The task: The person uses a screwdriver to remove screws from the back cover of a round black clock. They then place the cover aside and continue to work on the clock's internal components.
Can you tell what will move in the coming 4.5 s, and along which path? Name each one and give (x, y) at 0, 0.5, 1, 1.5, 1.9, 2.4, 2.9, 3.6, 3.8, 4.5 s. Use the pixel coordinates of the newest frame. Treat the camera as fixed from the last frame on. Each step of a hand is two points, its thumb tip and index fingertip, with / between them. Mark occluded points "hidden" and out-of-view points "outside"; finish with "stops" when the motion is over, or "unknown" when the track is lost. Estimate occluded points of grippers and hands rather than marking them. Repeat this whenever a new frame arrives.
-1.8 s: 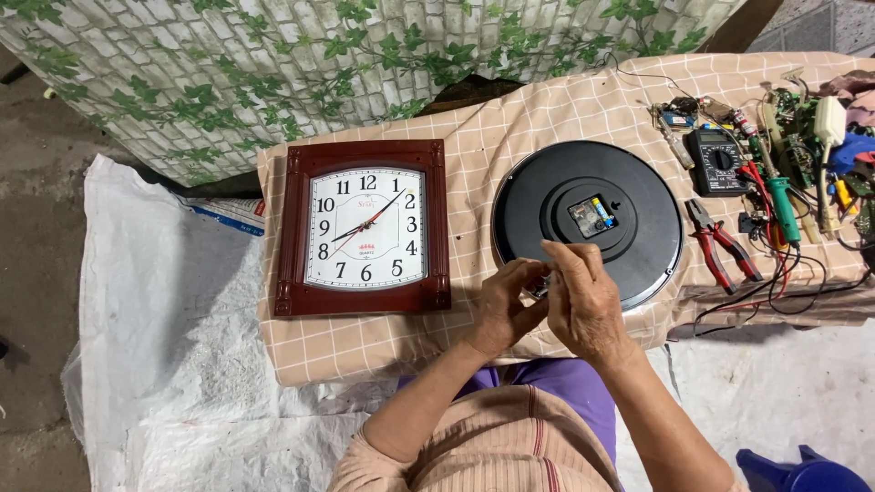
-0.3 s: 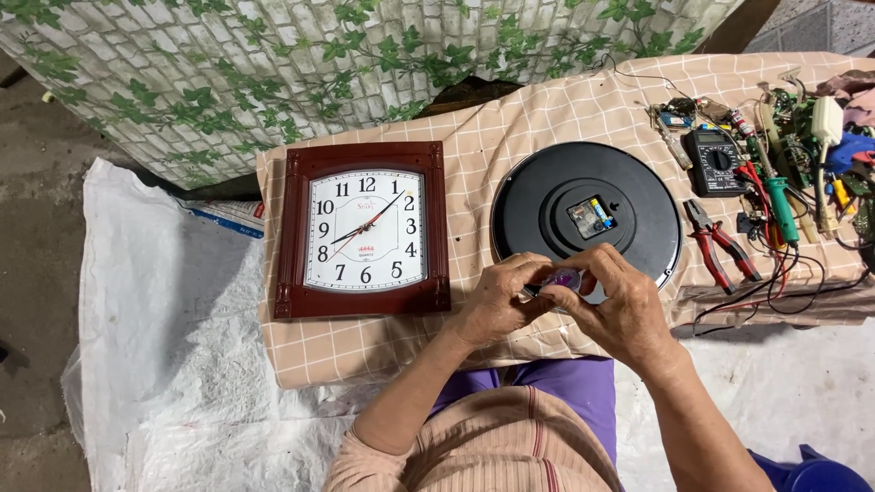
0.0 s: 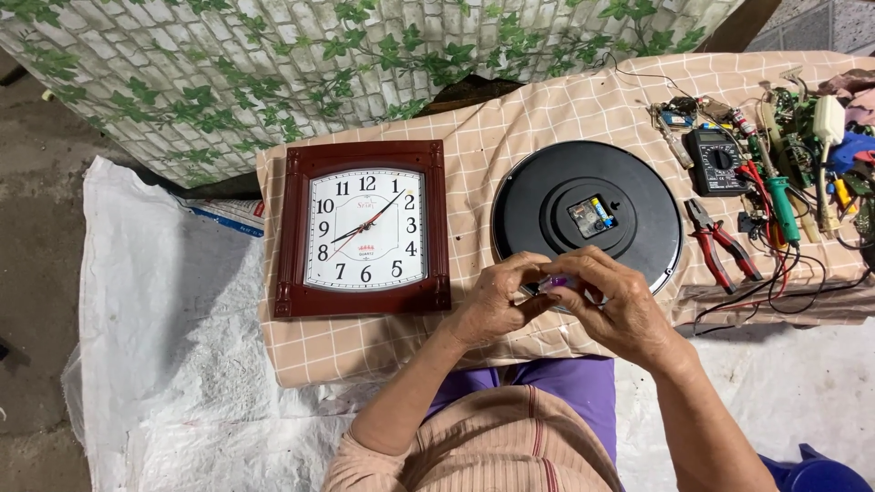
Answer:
left hand: (564, 298)/(564, 273) (565, 293)/(554, 280) (565, 295)/(554, 284) (559, 296)/(551, 287) (553, 293)/(542, 282) (555, 297)/(548, 283) stops

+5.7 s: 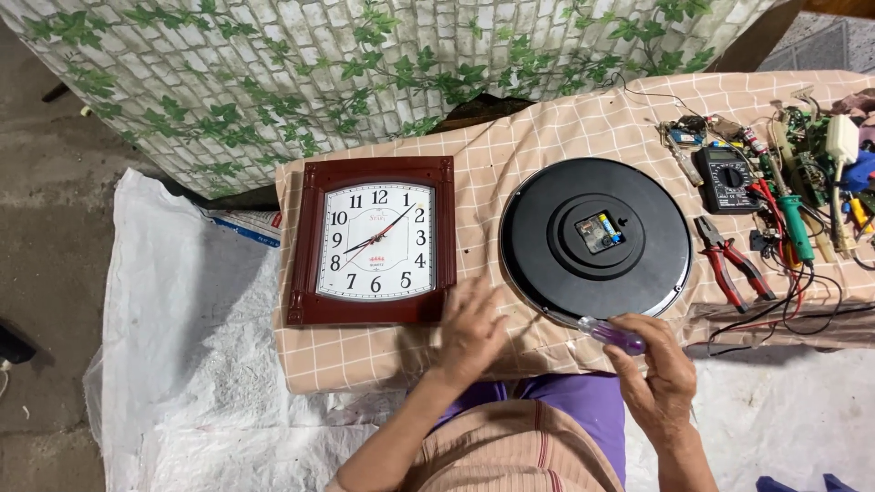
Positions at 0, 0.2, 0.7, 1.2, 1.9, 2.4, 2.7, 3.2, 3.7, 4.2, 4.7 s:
purple-handled screwdriver: (596, 328) (619, 327) (639, 330) (645, 333) (660, 337) (710, 359) (703, 318) (705, 302) (706, 306) (731, 298) (751, 298)
left hand: (507, 313)/(505, 283) (472, 317)/(464, 282) (447, 320)/(439, 281) (427, 300)/(422, 262) (429, 299)/(426, 260) (449, 305)/(448, 272) (469, 310)/(460, 266) (555, 261)/(550, 230) (620, 231)/(610, 230) (670, 268)/(662, 267) (695, 272)/(689, 275)
right hand: (606, 350)/(619, 324) (639, 343)/(647, 321) (681, 337)/(675, 321) (684, 337)/(678, 324) (705, 342)/(697, 330) (754, 313)/(734, 317) (691, 283)/(705, 271) (681, 278)/(693, 269) (681, 284)/(693, 273) (689, 277)/(708, 255) (703, 283)/(723, 261)

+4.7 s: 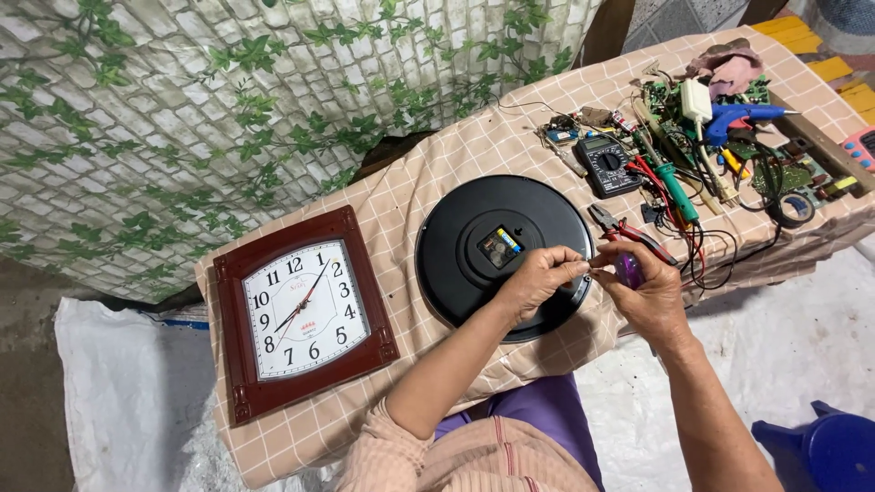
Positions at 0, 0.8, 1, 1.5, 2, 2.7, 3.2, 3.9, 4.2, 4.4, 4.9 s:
purple-handled screwdriver: (630, 277) (616, 276) (608, 276) (597, 273) (599, 273) (607, 284) (597, 298) (603, 299) (620, 293) (622, 290) (623, 284)
left hand: (587, 263)/(585, 265) (567, 289)/(572, 272) (568, 287)/(572, 272) (568, 288)/(571, 275) (567, 289)/(571, 275) (563, 302)/(567, 287) (563, 306)/(565, 289) (469, 348)/(436, 315) (455, 329)/(426, 308) (446, 316)/(429, 304) (448, 306)/(433, 302)
right hand: (589, 273)/(597, 250) (599, 281)/(599, 262) (596, 281)/(595, 260) (598, 287)/(593, 265) (591, 286)/(588, 258) (596, 288)/(593, 264) (589, 303)/(583, 275) (586, 302)/(586, 267) (601, 296)/(602, 270) (598, 286)/(601, 263) (593, 273)/(601, 265)

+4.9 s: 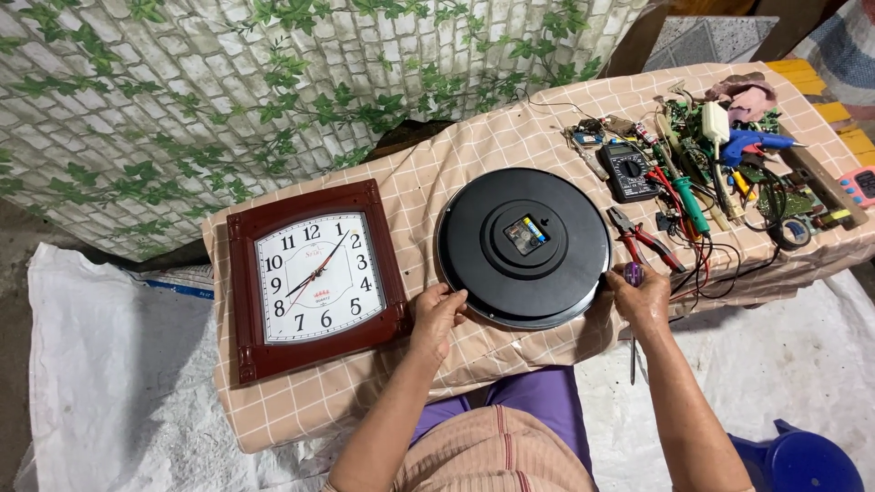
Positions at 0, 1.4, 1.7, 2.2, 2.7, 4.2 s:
purple-handled screwdriver: (633, 287) (659, 250) (653, 250) (646, 250) (641, 251) (644, 243)
left hand: (466, 290)/(447, 286) (469, 278)/(441, 275) (467, 281)/(442, 276) (467, 281)/(443, 276) (469, 281)/(444, 275) (637, 260)/(635, 255)
right hand: (605, 274)/(613, 268) (661, 230)/(673, 223) (657, 226)/(667, 223) (649, 228)/(658, 225) (642, 231)/(650, 228) (628, 244)/(656, 227)

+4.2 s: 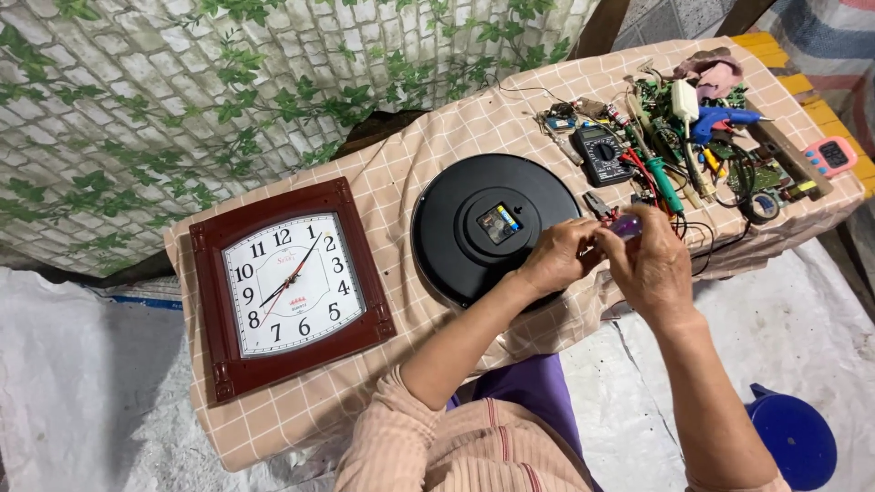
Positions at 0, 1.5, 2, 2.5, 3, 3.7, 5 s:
purple-handled screwdriver: (615, 231) (609, 234) (606, 235) (606, 235) (602, 235) (603, 232) (628, 306)
left hand: (610, 247)/(607, 243) (617, 254)/(618, 218) (610, 252)/(616, 215) (607, 249)/(620, 216) (617, 250)/(619, 221) (607, 245)/(613, 223) (429, 246)/(414, 225)
right hand: (600, 232)/(626, 214) (612, 232)/(635, 215) (612, 233)/(633, 217) (610, 234)/(633, 217) (618, 235)/(624, 214) (600, 232)/(627, 217) (633, 266)/(633, 260)

